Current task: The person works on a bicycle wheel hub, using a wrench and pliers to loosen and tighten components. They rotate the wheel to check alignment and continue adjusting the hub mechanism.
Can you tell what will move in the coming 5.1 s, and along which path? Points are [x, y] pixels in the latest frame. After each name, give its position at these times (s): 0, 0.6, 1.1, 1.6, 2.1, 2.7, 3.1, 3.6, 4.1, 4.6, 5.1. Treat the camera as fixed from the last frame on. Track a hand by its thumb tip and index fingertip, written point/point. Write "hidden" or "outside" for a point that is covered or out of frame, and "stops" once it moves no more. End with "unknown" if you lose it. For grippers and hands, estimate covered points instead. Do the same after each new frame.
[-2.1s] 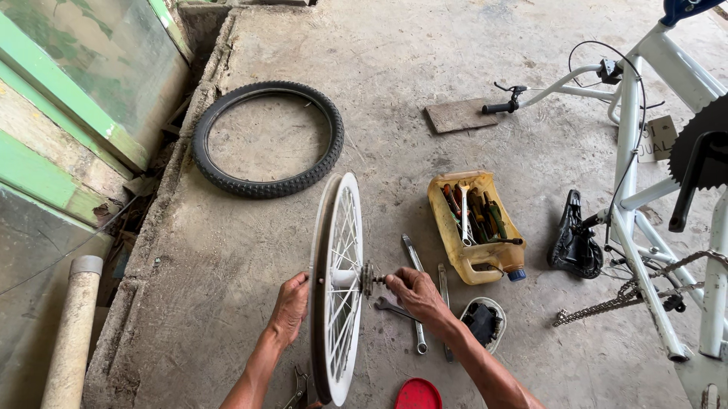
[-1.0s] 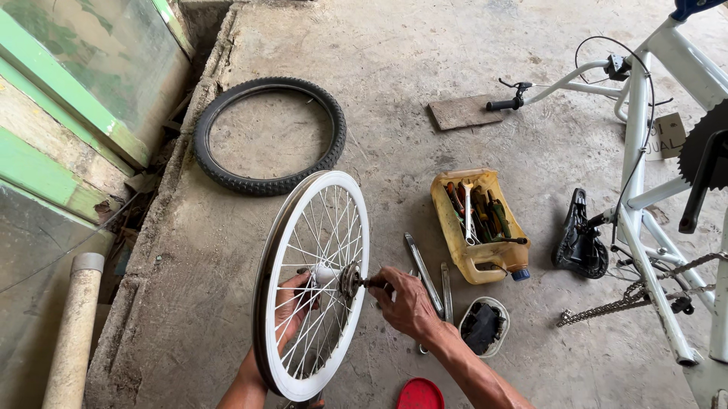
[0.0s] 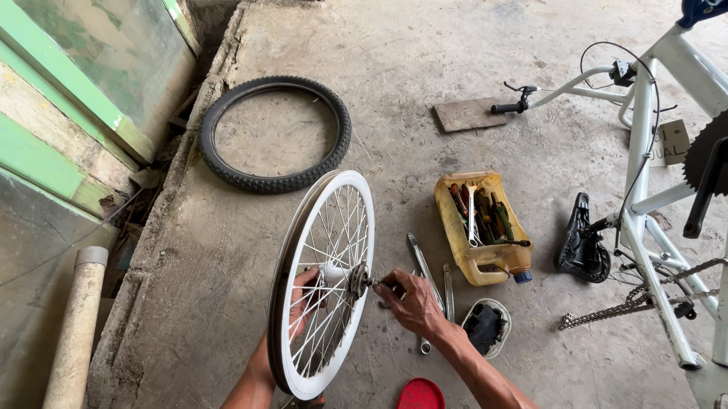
white spoked bicycle wheel: [325, 283] [334, 286] [337, 288] [333, 285] [337, 287] [342, 288] [344, 290] [343, 289] [302, 289] [302, 286] [291, 290]
left hand: [312, 280]/[330, 270] [312, 294]/[327, 266] [320, 285]/[332, 268] [324, 284]/[334, 274] [326, 282]/[337, 280] [327, 271]/[336, 279] [330, 274]/[336, 279] [325, 270]/[341, 277] [295, 280]/[307, 288] [296, 279]/[306, 286] [289, 280]/[300, 286]
right hand: [378, 287]/[386, 295] [381, 298]/[385, 280] [380, 290]/[385, 303] [379, 295]/[383, 289] [379, 298]/[384, 286] [384, 289]/[385, 297] [387, 284]/[384, 305] [384, 282]/[382, 303] [356, 308]/[365, 277] [350, 323]/[338, 278] [349, 333]/[336, 308]

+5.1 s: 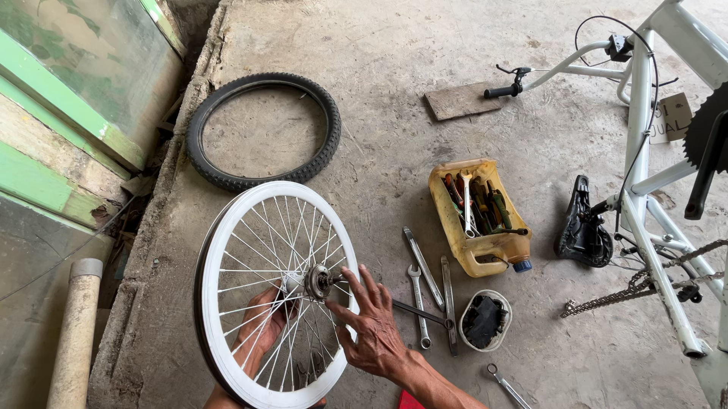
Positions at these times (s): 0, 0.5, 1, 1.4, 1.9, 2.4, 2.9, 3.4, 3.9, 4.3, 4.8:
white spoked bicycle wheel: [282, 292] [310, 291] [402, 288] [428, 287] [336, 290] [297, 294] [297, 293] [296, 294] [300, 295] [307, 295] [314, 294]
left hand: [281, 282]/[293, 287] [293, 287]/[310, 286] [360, 278]/[365, 284] [390, 284]/[388, 287] [318, 269]/[325, 276] [293, 281]/[303, 285] [293, 282]/[301, 287] [294, 281]/[301, 286] [297, 281]/[303, 286] [300, 279]/[307, 284] [307, 274]/[310, 280]
right hand: [342, 334]/[328, 308] [341, 311]/[358, 263] [419, 294]/[414, 261] [442, 290]/[428, 263] [360, 316]/[367, 274] [331, 311]/[346, 271] [333, 312]/[350, 273] [326, 316]/[347, 278] [329, 322]/[351, 269] [333, 321]/[354, 278] [340, 324]/[358, 272]

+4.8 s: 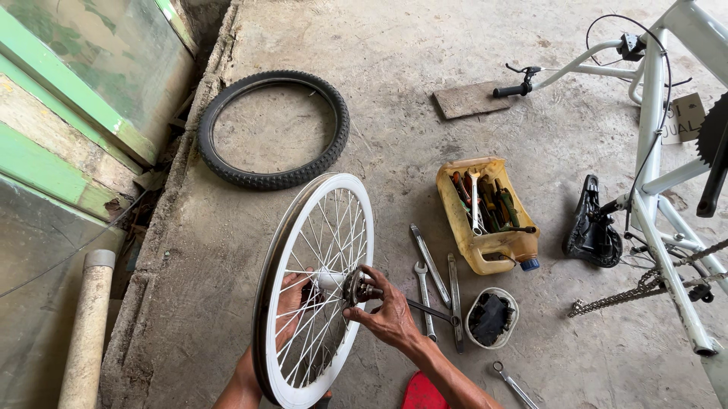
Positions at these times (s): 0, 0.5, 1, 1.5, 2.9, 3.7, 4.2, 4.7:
white spoked bicycle wheel: [318, 289] [320, 287] [316, 286] [317, 288] [338, 283] [321, 278] [297, 283] [295, 286]
left hand: [312, 269]/[315, 275] [311, 268]/[320, 273] [307, 272]/[316, 276] [309, 270]/[316, 280] [306, 246]/[300, 255] [280, 224]/[282, 209] [241, 241]/[237, 243] [234, 257]/[227, 261]
right hand: [344, 317]/[363, 268] [345, 314]/[362, 265] [347, 309]/[366, 266] [342, 308]/[361, 269] [383, 282]/[378, 282] [366, 273]/[366, 271] [329, 276]/[329, 271] [312, 297]/[331, 270]

